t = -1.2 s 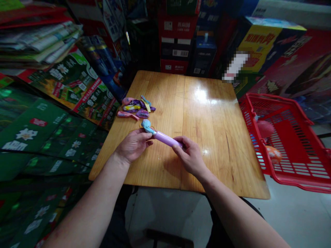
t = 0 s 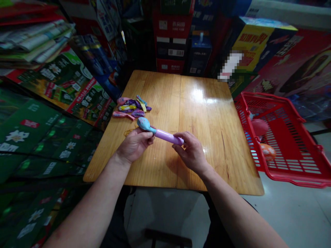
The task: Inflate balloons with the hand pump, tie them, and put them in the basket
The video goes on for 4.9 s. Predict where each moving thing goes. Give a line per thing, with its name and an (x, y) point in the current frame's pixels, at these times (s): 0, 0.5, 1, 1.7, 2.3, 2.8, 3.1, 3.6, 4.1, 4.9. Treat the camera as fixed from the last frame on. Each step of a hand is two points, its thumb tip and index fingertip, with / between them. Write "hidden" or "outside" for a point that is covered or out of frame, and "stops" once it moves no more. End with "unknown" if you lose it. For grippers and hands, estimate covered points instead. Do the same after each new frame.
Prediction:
purple hand pump: (169, 138) (167, 138) (158, 129) (164, 130) (165, 130) (165, 130) (153, 123) (165, 131) stops
light blue patterned balloon: (144, 124) (144, 126) (135, 121) (131, 121) (133, 122) (132, 121) (119, 118) (131, 122) stops
left hand: (153, 135)/(154, 130) (155, 132)/(153, 129) (143, 122)/(142, 121) (149, 125)/(151, 121) (152, 126)/(153, 122) (151, 127)/(153, 122) (140, 122)/(143, 118) (148, 125)/(151, 122) (150, 128)/(154, 123) (149, 126)/(153, 122)
right hand: (175, 146)/(174, 138) (174, 145)/(172, 138) (183, 132)/(181, 134) (186, 131)/(183, 134) (186, 132)/(182, 134) (184, 134)/(183, 132) (192, 130)/(192, 128) (184, 133)/(184, 131) (183, 133)/(183, 131) (186, 131)/(186, 130)

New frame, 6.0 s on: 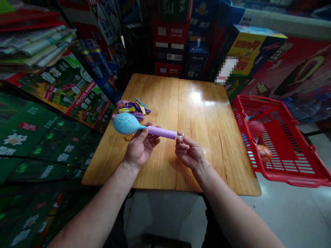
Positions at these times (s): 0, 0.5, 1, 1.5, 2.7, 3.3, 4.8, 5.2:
purple hand pump: (162, 133) (166, 133) (170, 133) (155, 125) (149, 129) (152, 129) (164, 132) (159, 129)
light blue patterned balloon: (126, 123) (129, 124) (133, 124) (116, 119) (99, 124) (108, 124) (126, 126) (118, 122)
left hand: (148, 129)/(151, 124) (152, 130)/(155, 125) (152, 128)/(155, 123) (144, 125)/(146, 119) (136, 129)/(137, 122) (139, 129)/(141, 123) (149, 131)/(152, 124) (144, 128)/(145, 124)
right hand: (181, 135)/(180, 134) (184, 136)/(184, 134) (192, 135)/(190, 133) (195, 132)/(192, 130) (192, 134)/(188, 133) (191, 134)/(188, 132) (184, 135)/(182, 134) (189, 133)/(186, 130)

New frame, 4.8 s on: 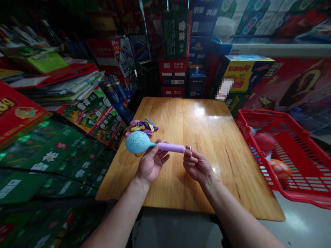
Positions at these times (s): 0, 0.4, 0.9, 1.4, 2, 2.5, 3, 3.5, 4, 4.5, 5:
purple hand pump: (171, 147) (167, 145) (168, 147) (165, 147) (163, 145) (160, 145) (168, 149) (169, 149) (162, 145) (166, 147) (169, 149)
light blue patterned balloon: (139, 143) (133, 140) (135, 142) (129, 144) (128, 141) (127, 141) (136, 143) (136, 144) (126, 140) (134, 141) (137, 144)
left hand: (158, 147)/(160, 141) (154, 145)/(154, 141) (155, 145)/(156, 141) (149, 144)/(153, 139) (149, 143)/(152, 138) (147, 142)/(151, 138) (156, 146)/(158, 142) (155, 146)/(158, 142) (149, 143)/(153, 138) (151, 143)/(155, 139) (157, 146)/(160, 142)

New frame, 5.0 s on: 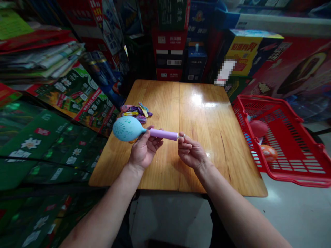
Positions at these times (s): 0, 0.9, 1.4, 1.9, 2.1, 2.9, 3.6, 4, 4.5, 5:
purple hand pump: (163, 134) (152, 130) (162, 136) (164, 135) (162, 136) (158, 134) (157, 133) (162, 135) (160, 136) (151, 130)
light blue patterned balloon: (128, 129) (113, 124) (127, 128) (126, 126) (126, 129) (121, 126) (120, 127) (126, 127) (123, 128) (110, 126)
left hand: (150, 131)/(154, 127) (138, 127)/(143, 123) (148, 131)/(151, 127) (149, 132)/(153, 128) (148, 131)/(151, 127) (141, 129)/(145, 126) (141, 129)/(145, 125) (149, 133)/(152, 129) (143, 131)/(148, 127) (139, 128)/(143, 125)

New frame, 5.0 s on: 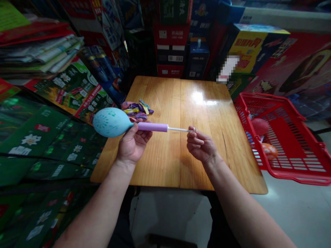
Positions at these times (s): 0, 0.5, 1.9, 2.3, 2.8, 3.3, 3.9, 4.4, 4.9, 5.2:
purple hand pump: (153, 127) (162, 132) (155, 128) (164, 132) (163, 134) (154, 128) (157, 130) (163, 133) (163, 133) (155, 130)
light blue patterned balloon: (112, 122) (126, 123) (115, 123) (124, 123) (127, 125) (112, 122) (119, 123) (126, 125) (123, 125) (116, 123)
left hand: (141, 125)/(144, 122) (146, 127)/(150, 124) (140, 125)/(144, 122) (149, 129)/(154, 125) (147, 129)/(151, 125) (141, 126)/(146, 123) (142, 126)/(146, 124) (149, 129)/(152, 126) (148, 130)/(152, 126) (139, 125)/(143, 123)
right hand: (189, 131)/(189, 129) (184, 133)/(183, 132) (189, 131)/(188, 130) (182, 135)/(181, 133) (183, 134)/(182, 132) (188, 132)/(188, 131) (187, 133)/(186, 131) (183, 134)/(182, 132) (181, 135)/(180, 134) (187, 132)/(186, 131)

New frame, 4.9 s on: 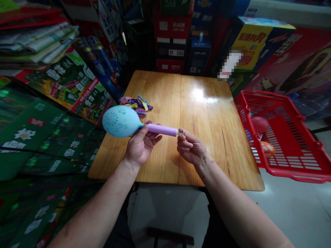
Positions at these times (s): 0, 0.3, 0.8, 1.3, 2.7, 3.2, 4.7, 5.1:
purple hand pump: (162, 130) (155, 127) (161, 130) stops
light blue patterned balloon: (121, 121) (113, 118) (123, 121) (121, 122) (126, 120) (124, 120) stops
left hand: (148, 126)/(152, 123) (138, 121)/(143, 119) (146, 124)/(150, 122) (148, 127)/(151, 124) (148, 125)/(152, 122) (149, 126)/(153, 123) (144, 123)/(148, 120) (147, 126)/(152, 123)
right hand: (181, 133)/(180, 131) (187, 130)/(186, 128) (182, 132)/(180, 130) (180, 133)/(178, 132) (183, 132)/(181, 130) (180, 133)/(179, 132) (184, 131)/(183, 129) (180, 133)/(179, 131)

